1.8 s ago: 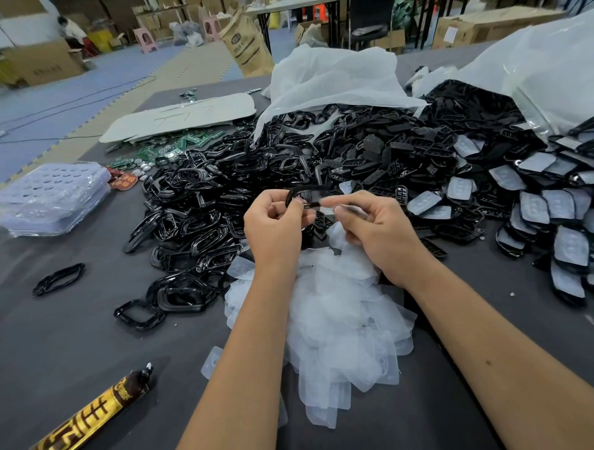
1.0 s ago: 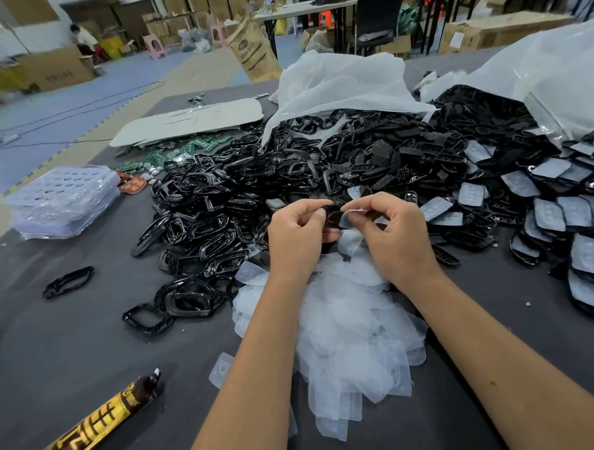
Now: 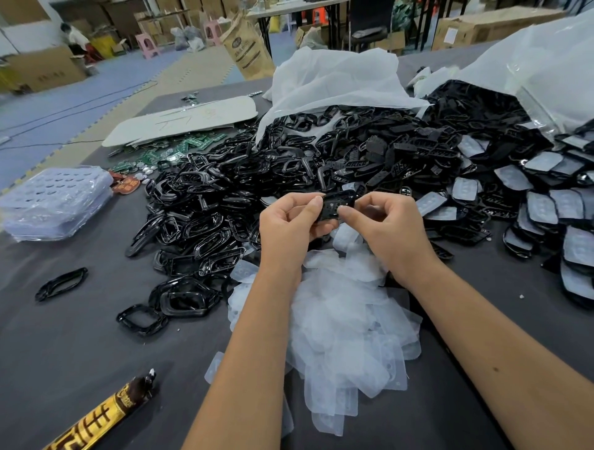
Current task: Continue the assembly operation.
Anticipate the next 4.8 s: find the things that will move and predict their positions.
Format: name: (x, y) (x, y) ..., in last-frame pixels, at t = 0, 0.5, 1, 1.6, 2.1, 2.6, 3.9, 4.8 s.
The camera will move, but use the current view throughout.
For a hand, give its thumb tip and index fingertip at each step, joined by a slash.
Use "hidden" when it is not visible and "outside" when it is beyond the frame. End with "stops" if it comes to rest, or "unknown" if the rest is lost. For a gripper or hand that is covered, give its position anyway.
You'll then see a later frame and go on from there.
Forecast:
black key fob shell: (334, 205) (339, 206) (339, 208) (326, 213) (321, 212) (321, 211) (335, 211) (334, 213)
translucent silicone cover: hidden hidden hidden (365, 202) (349, 203) (344, 203) (336, 215) (336, 214)
left hand: (317, 203)/(323, 202) (327, 208)/(328, 203) (333, 217)/(334, 208) (324, 221)/(317, 215) (319, 220)/(322, 203) (323, 215)/(330, 201) (327, 217)/(337, 203) (327, 213)/(336, 203)
right hand: (338, 207)/(350, 219) (346, 207)/(352, 215) (348, 206)/(357, 217) (363, 204)/(348, 194) (355, 197)/(354, 194) (355, 197)/(361, 197) (339, 211)/(363, 198) (346, 205)/(349, 206)

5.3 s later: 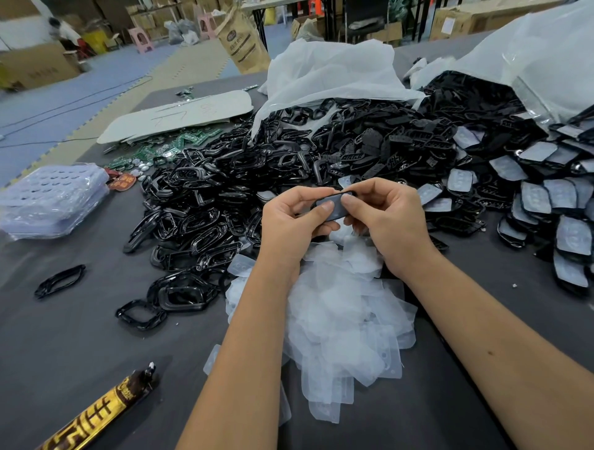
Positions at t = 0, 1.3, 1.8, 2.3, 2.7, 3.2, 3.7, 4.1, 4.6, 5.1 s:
black key fob shell: (332, 206) (328, 197) (326, 191) (327, 194) (332, 201) (334, 205) (333, 208) (329, 200) (329, 201) (331, 206)
left hand: (330, 208)/(333, 196) (308, 185)/(322, 192) (318, 199)/(324, 194) (318, 198)/(325, 195) (311, 197)/(327, 198) (329, 206)/(329, 198) (327, 207)/(332, 198) (326, 199)/(309, 199) (318, 197)/(313, 203) (319, 204)/(316, 194)
right hand: (344, 201)/(345, 198) (336, 203)/(330, 191) (345, 199)/(338, 185) (340, 207)/(341, 187) (353, 204)/(343, 197) (352, 196)/(343, 198) (342, 203)/(343, 205) (342, 196)/(347, 199) (338, 200)/(345, 200) (345, 203)/(349, 204)

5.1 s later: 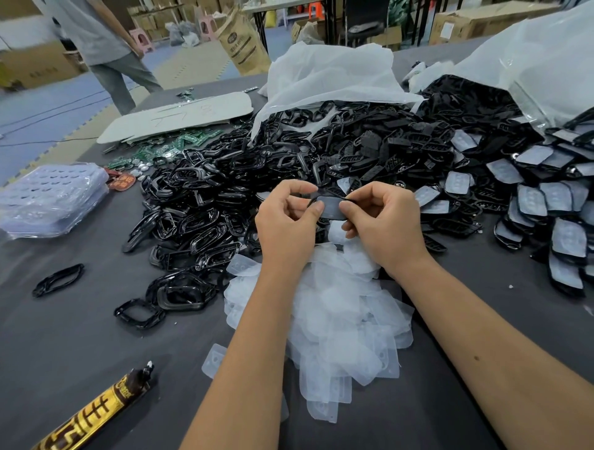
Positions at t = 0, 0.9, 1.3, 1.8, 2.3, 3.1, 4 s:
black key fob shell: (329, 207) (335, 197) (328, 198) (325, 201) (362, 199) (561, 200) (543, 203)
translucent silicone cover: (329, 208) hidden hidden hidden hidden (561, 200) (543, 202)
left hand: (318, 205)/(315, 195) (331, 205)/(337, 189) (324, 203)/(330, 197) (315, 195)/(324, 199) (349, 204)/(349, 202) (497, 215)/(529, 210) (276, 201)/(283, 183)
right hand: (344, 204)/(348, 206) (341, 210)/(349, 207) (335, 202)/(335, 200) (336, 217)/(331, 204) (370, 220)/(371, 205) (579, 180)/(533, 186) (362, 186)/(360, 185)

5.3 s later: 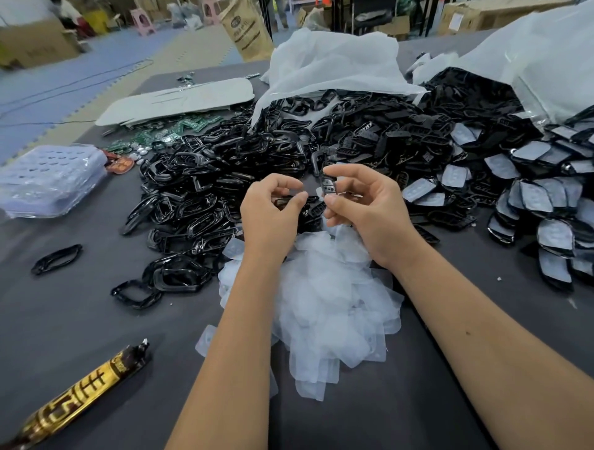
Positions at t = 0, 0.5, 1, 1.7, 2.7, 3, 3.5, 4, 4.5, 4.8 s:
black key fob frame: (286, 198) (284, 198) (275, 186) (272, 194) (318, 198) (320, 198) (326, 192) (300, 182) (296, 184) (295, 178)
black button insert: (329, 186) (333, 185) (337, 188) (335, 184) (320, 199) (321, 199) (326, 194) (303, 182) (298, 184) (297, 178)
translucent silicone cover: hidden hidden hidden hidden hidden hidden hidden (366, 200) (357, 187) (333, 201)
left hand: (302, 193)/(303, 190) (301, 193)/(297, 190) (285, 175)/(294, 184) (291, 182)/(289, 188) (305, 197)/(310, 188) (317, 208)/(313, 189) (320, 198)/(321, 189) (292, 189)/(294, 179) (287, 189)/(286, 183) (289, 184)/(287, 178)
right hand: (327, 200)/(326, 175) (327, 202)/(324, 174) (335, 193)/(330, 171) (342, 188)/(352, 186) (328, 194)/(337, 198) (331, 197)/(342, 202) (332, 194)/(342, 197) (337, 188)/(349, 191) (340, 183)/(349, 186) (328, 187)/(341, 203)

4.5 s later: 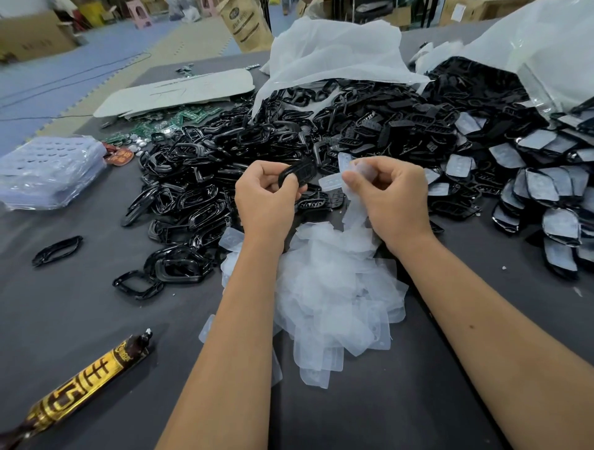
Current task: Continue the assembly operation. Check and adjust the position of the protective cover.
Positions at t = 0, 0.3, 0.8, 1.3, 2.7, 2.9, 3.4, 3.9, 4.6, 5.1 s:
black key fob frame: (298, 174) (297, 167) (317, 172) (322, 180) (309, 173) (315, 179) (319, 179) (320, 181) (331, 179) (330, 181)
black button insert: (301, 174) (299, 167) (317, 172) (323, 180) (310, 173) (317, 179) (320, 179) (320, 182) hidden hidden
translucent silicone cover: (360, 176) (336, 190) (337, 184) (366, 163) (350, 163) (360, 153) (352, 171) (340, 175) (332, 182) (330, 182)
left hand: (289, 179)/(288, 173) (291, 174)/(290, 168) (309, 178)/(307, 173) (315, 188)/(312, 181) (303, 186)/(301, 171) (305, 190)/(306, 175) (306, 190)/(315, 172) (296, 180)/(322, 171) (316, 190)/(324, 170) (317, 186)/(325, 174)
right hand: (343, 173)/(352, 176) (331, 176)/(344, 192) (345, 172)/(349, 181) (365, 166)/(370, 167) (357, 168)/(353, 165) (367, 158)/(368, 166) (359, 167)/(367, 156) (352, 166)/(355, 169) (342, 173)/(352, 182) (339, 171)/(350, 179)

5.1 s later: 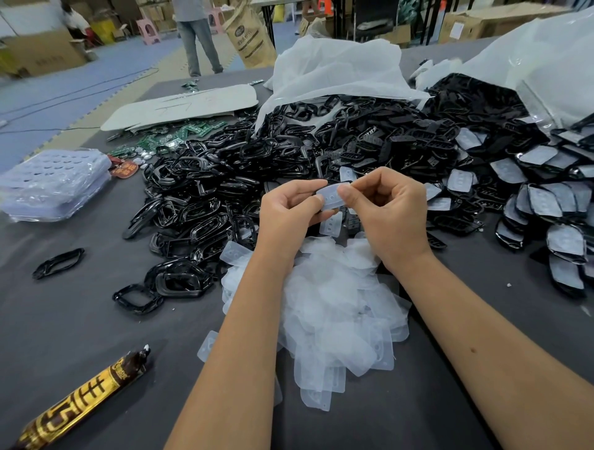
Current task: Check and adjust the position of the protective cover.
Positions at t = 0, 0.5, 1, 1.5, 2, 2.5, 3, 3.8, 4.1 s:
left hand: (319, 201)/(326, 188) (325, 200)/(326, 188) (327, 203)/(330, 190) (324, 199)/(324, 191) (328, 202)/(327, 192) (328, 201)/(327, 194) (327, 200)/(326, 193) (332, 204)/(329, 197) (332, 207)/(329, 196)

